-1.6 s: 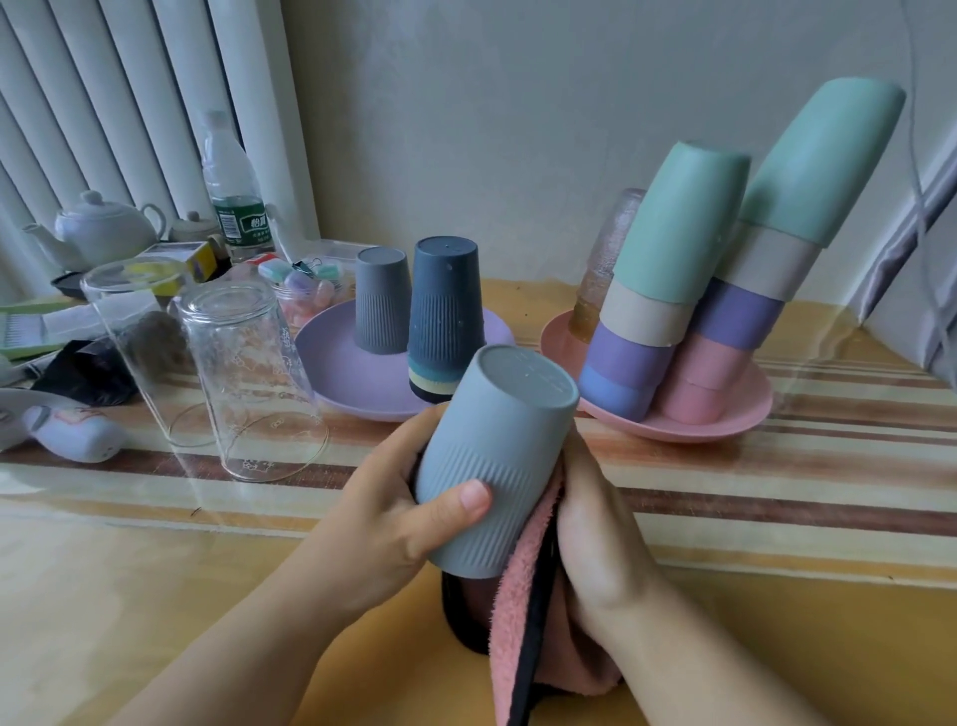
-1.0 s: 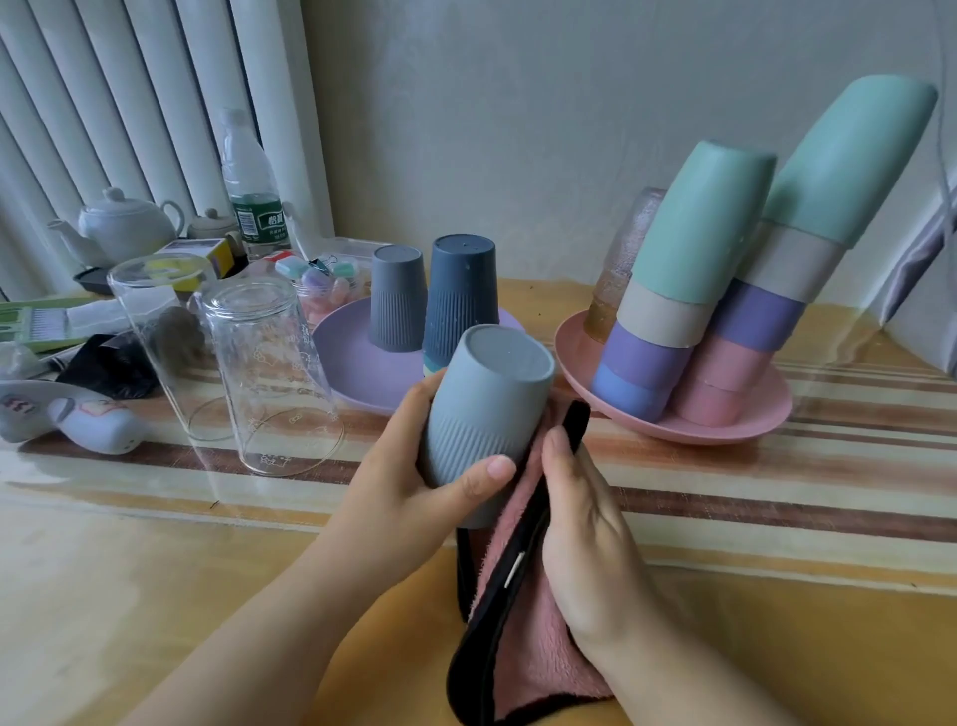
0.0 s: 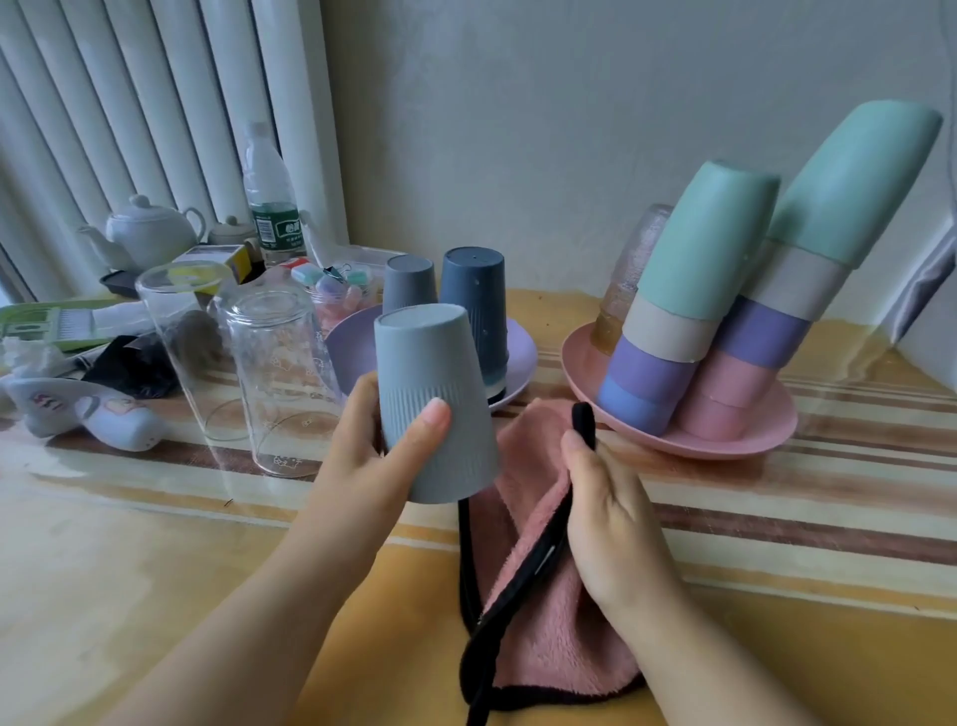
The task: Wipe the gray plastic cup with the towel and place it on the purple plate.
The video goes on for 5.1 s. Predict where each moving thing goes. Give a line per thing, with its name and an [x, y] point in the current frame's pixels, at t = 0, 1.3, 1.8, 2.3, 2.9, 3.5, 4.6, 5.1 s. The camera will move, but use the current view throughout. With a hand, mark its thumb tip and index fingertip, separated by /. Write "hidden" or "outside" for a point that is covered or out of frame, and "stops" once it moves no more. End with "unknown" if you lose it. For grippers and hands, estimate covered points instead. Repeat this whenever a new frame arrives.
light gray-blue ribbed plastic cup: [435, 404] hidden hidden [405, 296] stops
dark blue ribbed plastic cup: [474, 307] [474, 307] [474, 307] [474, 307] [475, 312] [468, 263] [482, 415] [538, 428]
pink towel with black trim: [535, 561] hidden hidden hidden [519, 507] [520, 506] [533, 541] [566, 518]

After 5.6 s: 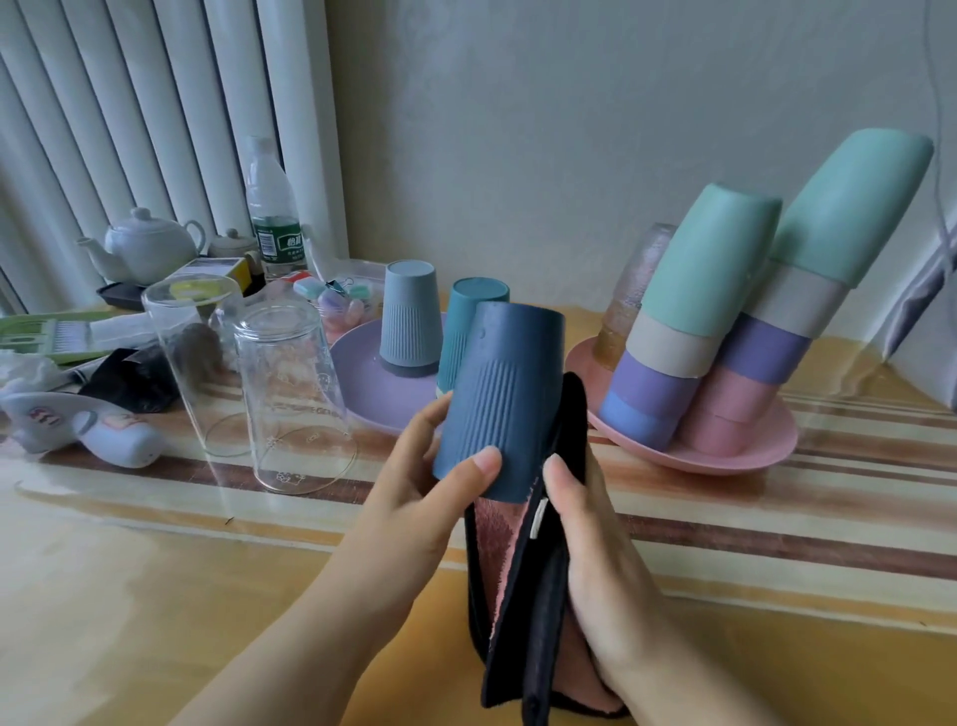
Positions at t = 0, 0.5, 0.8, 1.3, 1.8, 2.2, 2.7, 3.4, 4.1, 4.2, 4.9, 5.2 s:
dark blue ribbed plastic cup: [501, 401] [524, 454] [518, 451] [485, 421] [552, 486] [491, 447] [468, 434] [477, 458] [535, 480] [546, 483] [459, 437] [509, 479]
pink towel with black trim: [531, 569] [558, 585] [545, 606] [515, 594] [589, 559] [529, 618] [501, 601] [523, 616] [561, 581] [575, 578] [503, 619] [542, 592]
left hand: [501, 469]/[486, 395] [525, 477]/[535, 420] [502, 474]/[526, 426] [507, 461]/[475, 394] [567, 518]/[572, 474] [483, 449]/[503, 426] [488, 463]/[473, 424] [471, 465]/[473, 424] [556, 517]/[542, 427] [559, 518]/[546, 427] [485, 458]/[459, 397] [530, 530]/[512, 433]
right hand: [538, 470]/[535, 388] [587, 445]/[577, 377] [560, 449]/[516, 464] [534, 467]/[526, 414] [641, 418]/[598, 382] [546, 461]/[495, 441] [515, 474]/[504, 407] [538, 464]/[496, 421] [600, 430]/[598, 372] [619, 427]/[585, 385] [500, 486]/[489, 415] [558, 455]/[536, 391]

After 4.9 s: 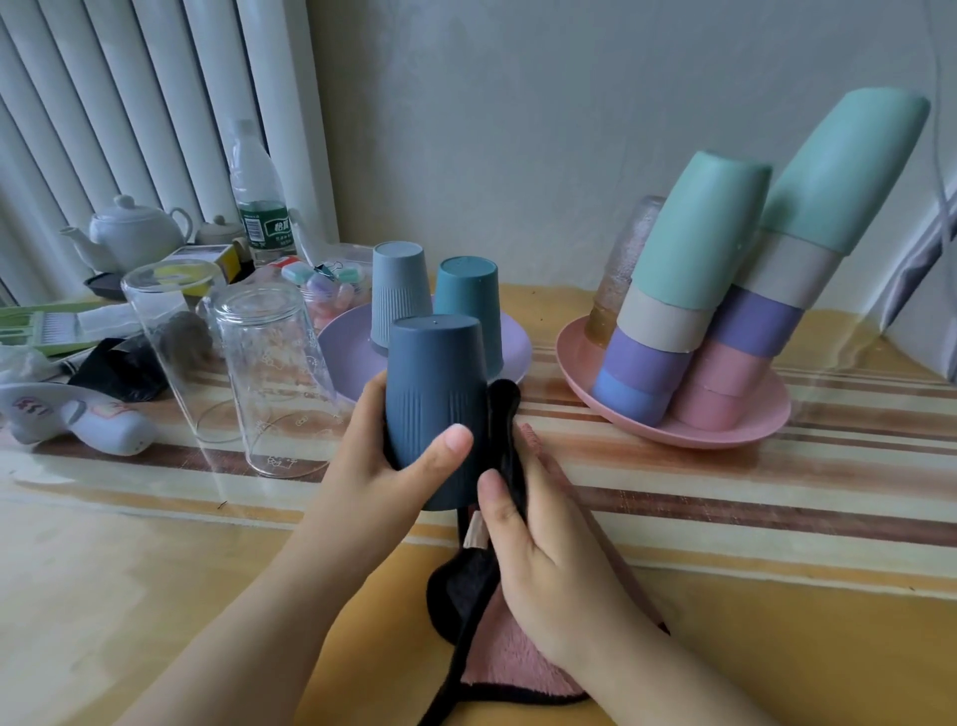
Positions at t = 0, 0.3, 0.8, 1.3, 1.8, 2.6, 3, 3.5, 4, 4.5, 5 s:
dark blue ribbed plastic cup: [438, 412] [487, 452] [479, 433] [424, 406] [367, 171] [402, 287] [404, 279] stops
teal ribbed plastic cup: [471, 304] [471, 304] [471, 304] [471, 304] [471, 304] [471, 304] [471, 304] [474, 318] [473, 290] [481, 205] [508, 384]
pink towel with black trim: [490, 591] [528, 564] [515, 576] [525, 546] [520, 530] [510, 484] [514, 499] [516, 510] [515, 510] [516, 510] [565, 506]
left hand: [468, 434]/[444, 375] [517, 505]/[499, 410] [507, 481]/[492, 395] [460, 433]/[413, 366] [398, 178]/[349, 149] [419, 300]/[375, 248] [429, 275]/[423, 243] [497, 363]/[450, 316] [499, 333]/[447, 297] [503, 266]/[454, 213] [535, 448]/[483, 386]
right hand: [486, 462]/[475, 392] [542, 429]/[521, 366] [533, 440]/[497, 395] [547, 431]/[512, 427] [548, 430]/[523, 417] [548, 444]/[530, 420] [537, 434]/[540, 428] [547, 432]/[529, 418] [547, 432]/[539, 416] [549, 431]/[531, 421] [638, 393]/[615, 387]

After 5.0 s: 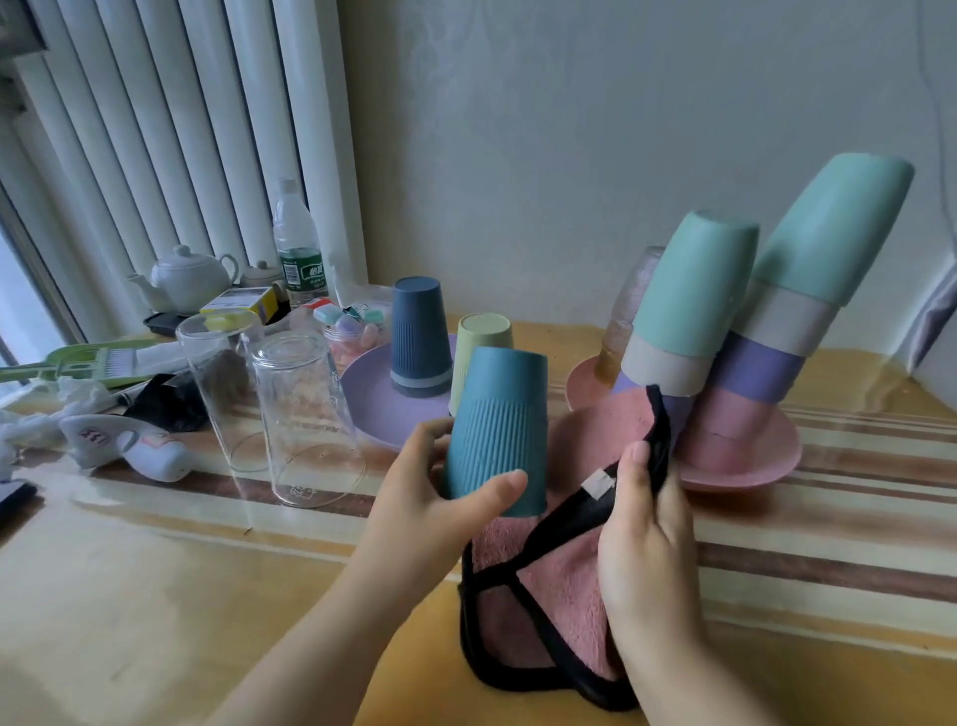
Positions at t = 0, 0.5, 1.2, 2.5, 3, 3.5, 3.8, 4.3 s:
teal ribbed plastic cup: [498, 433] [533, 475] [480, 416] [474, 436] [537, 492] [497, 440] [474, 434] [526, 481]
pink towel with black trim: [556, 546] [565, 588] [506, 585] [506, 587] [571, 584] [520, 582] [501, 590] [554, 599]
left hand: [525, 490]/[484, 429] [537, 535]/[543, 469] [460, 429]/[466, 405] [499, 476]/[467, 410] [537, 531]/[547, 456] [478, 449]/[461, 406] [496, 480]/[473, 413] [531, 514]/[538, 466]
right hand: [627, 440]/[604, 434] [598, 430]/[583, 385] [523, 477]/[518, 411] [517, 483]/[510, 417] [622, 435]/[582, 399] [555, 479]/[534, 423] [506, 494]/[518, 419] [602, 455]/[568, 404]

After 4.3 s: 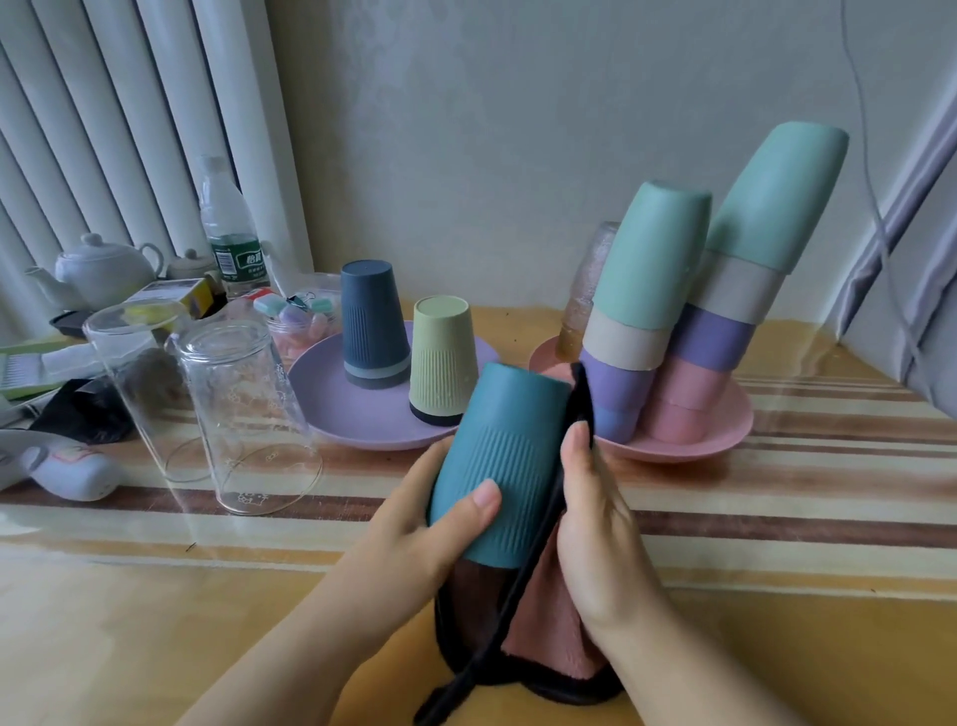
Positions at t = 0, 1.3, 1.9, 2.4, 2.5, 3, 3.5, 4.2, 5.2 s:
teal ribbed plastic cup: [498, 464] [503, 467] [439, 409] [506, 481] [485, 461] [436, 411] [489, 480] [408, 433] [472, 482]
pink towel with black trim: [532, 584] [540, 587] [483, 582] [545, 586] [527, 596] [484, 581] [530, 590] [473, 602] [528, 574]
left hand: [504, 499]/[508, 448] [504, 494]/[506, 429] [389, 405]/[424, 402] [522, 516]/[514, 462] [493, 492]/[496, 443] [406, 401]/[421, 381] [502, 509]/[501, 453] [454, 460]/[422, 404] [502, 535]/[480, 438]
right hand: [574, 432]/[536, 382] [558, 413]/[545, 377] [495, 467]/[473, 409] [563, 418]/[547, 375] [543, 426]/[522, 392] [491, 468]/[450, 448] [544, 431]/[528, 380] [466, 489]/[447, 421] [557, 451]/[522, 432]

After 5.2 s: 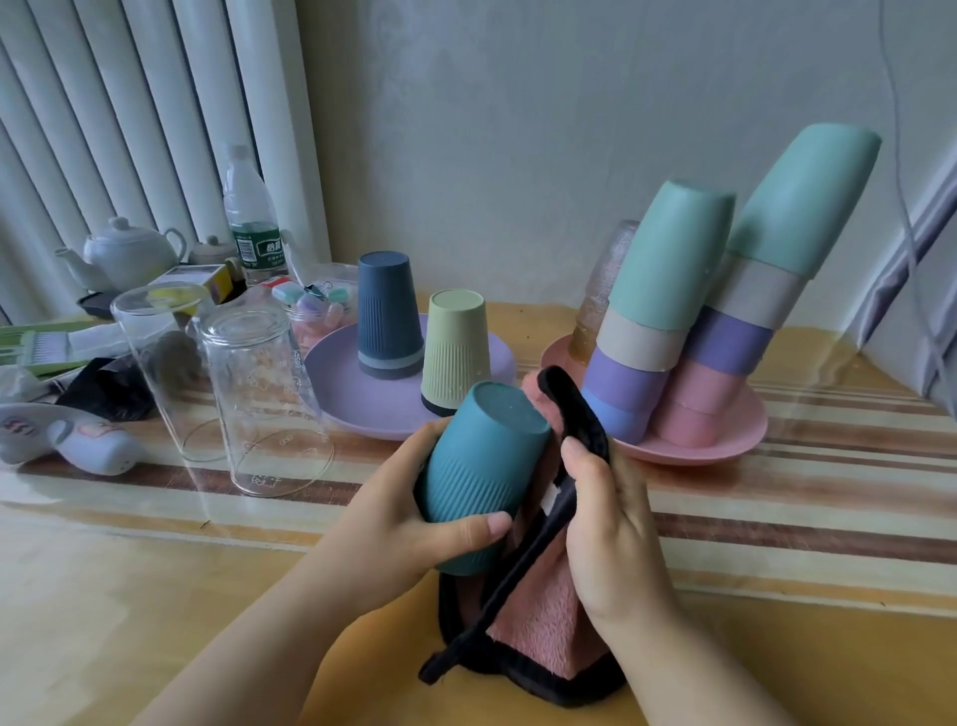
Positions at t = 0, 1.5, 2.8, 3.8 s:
teal ribbed plastic cup: [481, 473] [389, 291] stops
pale green ribbed plastic cup: [456, 349] [456, 349] [476, 328] [511, 392]
pink towel with black trim: [534, 566] [504, 536] [512, 545] [536, 549]
left hand: [509, 526]/[490, 431] [410, 316]/[366, 290] [501, 369]/[446, 335] [536, 462]/[469, 389]
right hand: [567, 447]/[533, 426] [521, 457]/[503, 471] [537, 456]/[508, 452] [597, 423]/[576, 442]

